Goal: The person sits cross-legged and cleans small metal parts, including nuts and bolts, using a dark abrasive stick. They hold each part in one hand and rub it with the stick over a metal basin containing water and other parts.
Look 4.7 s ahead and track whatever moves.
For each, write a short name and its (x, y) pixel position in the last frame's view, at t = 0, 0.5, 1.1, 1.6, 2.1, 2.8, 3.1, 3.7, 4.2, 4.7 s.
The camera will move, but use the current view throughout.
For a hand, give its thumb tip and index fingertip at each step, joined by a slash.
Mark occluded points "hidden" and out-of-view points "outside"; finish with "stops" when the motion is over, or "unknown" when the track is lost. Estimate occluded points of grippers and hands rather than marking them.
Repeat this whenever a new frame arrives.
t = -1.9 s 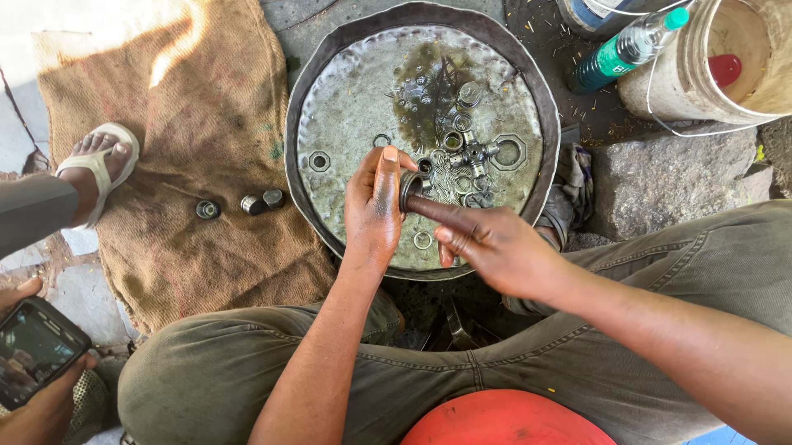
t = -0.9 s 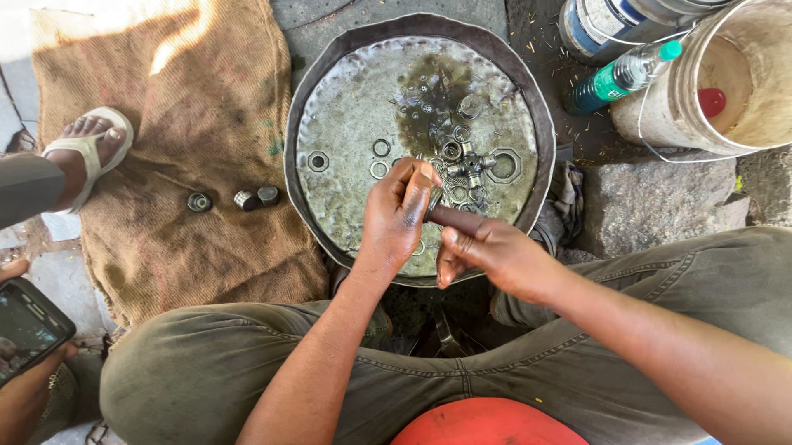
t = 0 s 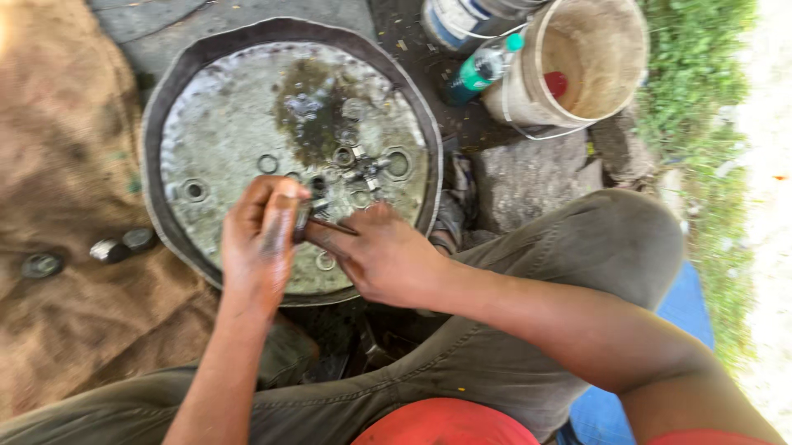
threaded metal bearing cup: (299, 221) (312, 221) (312, 219) (317, 205) (308, 215) (309, 211) (307, 216) stops
dark rolled abrasive stick: (332, 236) (346, 237) (347, 234) (355, 221) (350, 232) (346, 224) (347, 229) (349, 234) stops
left hand: (292, 189)/(303, 199) (305, 188)/(316, 202) (302, 185)/(316, 197) (305, 188)/(323, 175) (301, 211)/(318, 179) (311, 193)/(317, 174) (307, 196)/(311, 175) (311, 199)/(305, 168) stops
right hand: (336, 258)/(307, 226) (342, 284)/(311, 235) (356, 262)/(319, 222) (368, 237)/(329, 208) (343, 282)/(319, 222) (358, 246)/(322, 214) (365, 250)/(324, 216) (348, 285)/(318, 222) (355, 261)/(333, 220) (350, 287)/(313, 223)

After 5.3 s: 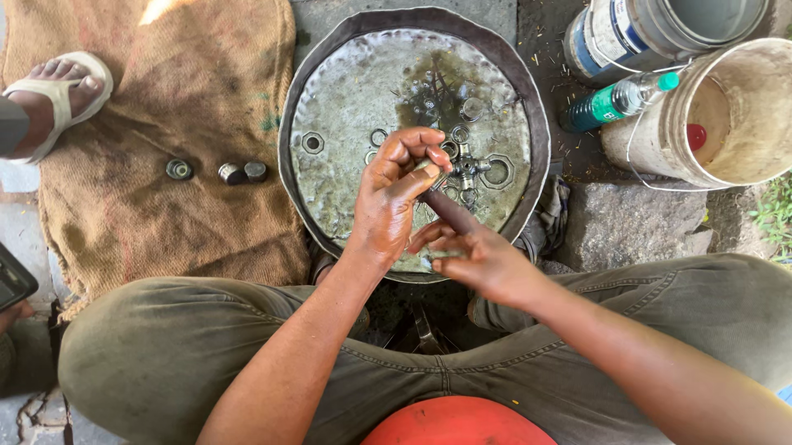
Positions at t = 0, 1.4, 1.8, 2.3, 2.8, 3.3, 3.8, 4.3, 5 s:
left hand: (433, 173)/(434, 140) (425, 150)/(438, 175) (433, 150)/(436, 176) (434, 153)/(432, 167) (429, 152)/(432, 171) (436, 156)/(436, 174) (435, 151)/(433, 170) (438, 154)/(433, 172) (430, 163)/(445, 167)
right hand: (434, 266)/(425, 193) (443, 227)/(436, 194) (453, 222)/(436, 190) (434, 262)/(420, 193) (432, 261)/(413, 198) (433, 256)/(412, 200) (446, 247)/(436, 192) (461, 229)/(433, 182) (444, 253)/(440, 192)

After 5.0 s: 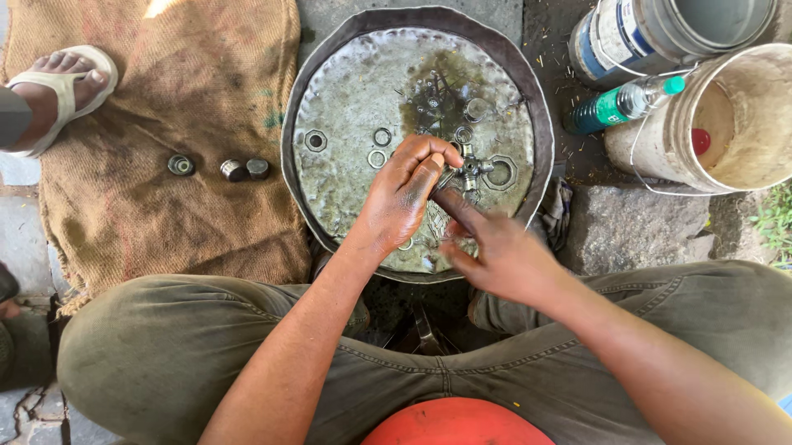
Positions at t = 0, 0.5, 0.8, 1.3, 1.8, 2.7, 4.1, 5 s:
threaded metal bearing cup: (437, 179) (438, 180) (428, 172) (394, 190) (420, 159) (429, 219) (433, 228) (444, 197)
dark rolled abrasive stick: (459, 206) (464, 204) (479, 188) (525, 160) (535, 152) (464, 230) (458, 252) (475, 227)
left hand: (437, 161)/(452, 166) (436, 165)/(450, 166) (420, 147)/(432, 145) (383, 138)/(407, 166) (393, 144)/(415, 126) (438, 179)/(428, 210) (437, 185)/(441, 214) (447, 201)/(453, 181)
right hand: (448, 253)/(446, 192) (461, 226)/(444, 180) (481, 208)/(451, 188) (536, 181)/(490, 153) (550, 173)/(500, 146) (445, 251)/(423, 226) (445, 283)/(434, 240) (453, 269)/(442, 212)

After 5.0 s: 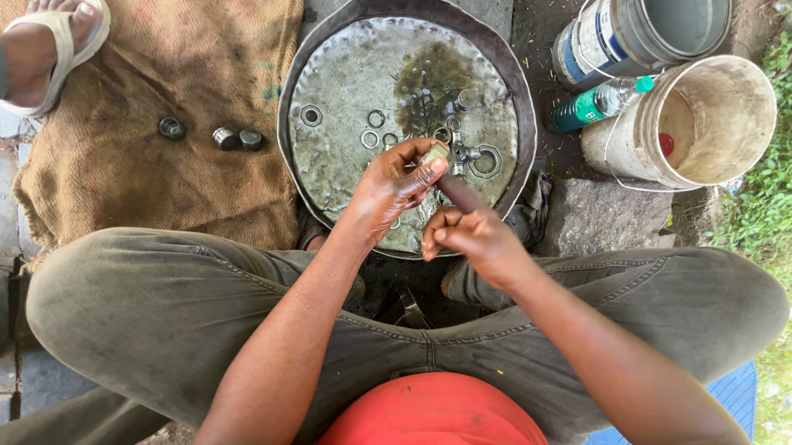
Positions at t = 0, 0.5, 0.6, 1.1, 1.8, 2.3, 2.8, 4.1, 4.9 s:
threaded metal bearing cup: (434, 161) (429, 168) (429, 168) (425, 186) (433, 165) (431, 166) (428, 173) stops
dark rolled abrasive stick: (462, 194) (447, 196) (450, 192) (443, 207) (457, 195) (453, 193) (450, 200) stops
left hand: (439, 161)/(443, 150) (435, 151)/(431, 168) (437, 151)/(427, 169) (428, 147)/(432, 179) (442, 163)/(444, 155) (441, 160)/(445, 145) (436, 156)/(441, 155) (426, 149)/(433, 162) (443, 164)/(447, 167)
right hand: (438, 232)/(430, 180) (441, 225)/(438, 179) (443, 215)/(437, 174) (429, 244)/(416, 196) (439, 232)/(439, 175) (446, 220)/(443, 170) (428, 240)/(425, 183) (431, 237)/(423, 184) (445, 232)/(442, 191)

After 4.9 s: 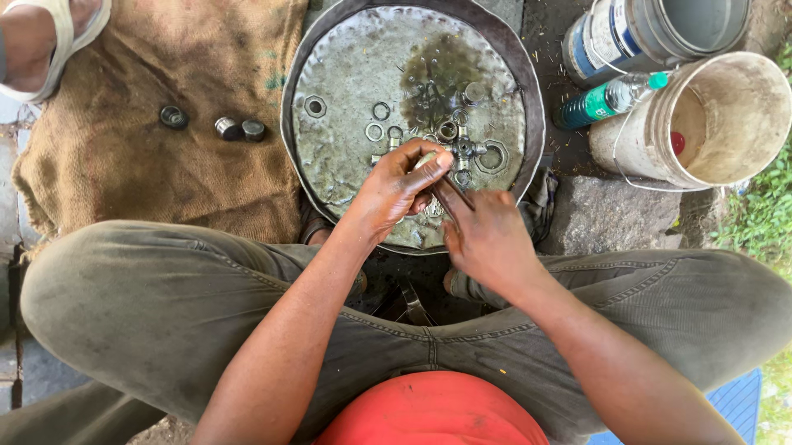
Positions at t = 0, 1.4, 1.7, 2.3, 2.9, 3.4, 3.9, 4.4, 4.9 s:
left hand: (446, 155)/(450, 158) (431, 144)/(441, 150) (435, 147)/(447, 145) (434, 153)/(443, 137) (435, 147)/(435, 151) (429, 144)/(447, 139) (444, 158)/(440, 159) (438, 152)/(447, 141) (437, 148)/(439, 156)
right hand: (448, 225)/(445, 184) (424, 233)/(426, 168) (437, 226)/(435, 176) (440, 226)/(426, 182) (439, 234)/(422, 182) (432, 238)/(431, 172) (432, 234)/(435, 178) (448, 222)/(441, 170) (438, 223)/(435, 172)

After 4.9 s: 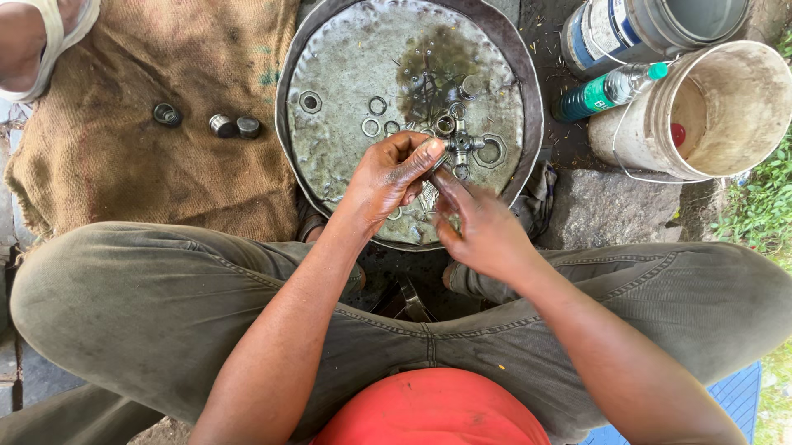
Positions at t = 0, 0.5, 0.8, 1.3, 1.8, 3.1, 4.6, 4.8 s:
left hand: (436, 144)/(439, 152) (434, 139)/(430, 157) (424, 138)/(441, 147) (433, 138)/(437, 156) (429, 142)/(440, 137) (431, 147)/(428, 144) (428, 146)/(435, 125) (437, 146)/(441, 140)
right hand: (438, 220)/(435, 168) (421, 244)/(414, 182) (439, 217)/(442, 170) (437, 216)/(439, 166) (433, 229)/(425, 171) (427, 231)/(427, 164) (433, 219)/(418, 165) (424, 227)/(427, 164)

